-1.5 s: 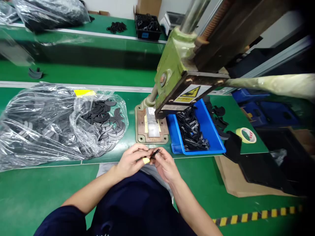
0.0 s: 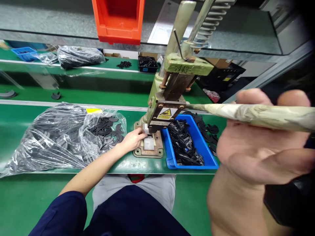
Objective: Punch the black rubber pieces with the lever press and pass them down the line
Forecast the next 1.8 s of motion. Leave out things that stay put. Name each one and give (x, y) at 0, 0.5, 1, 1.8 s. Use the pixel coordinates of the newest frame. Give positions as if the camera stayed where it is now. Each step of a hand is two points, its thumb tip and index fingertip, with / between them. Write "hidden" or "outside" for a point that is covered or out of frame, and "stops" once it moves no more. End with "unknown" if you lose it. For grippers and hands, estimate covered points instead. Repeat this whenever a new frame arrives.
tape-wrapped press lever: (256, 115) (196, 147) (193, 145) (190, 143)
right hand: (312, 140)/(274, 103) (197, 175)/(194, 165) (197, 177)/(195, 167) (190, 170)/(195, 165)

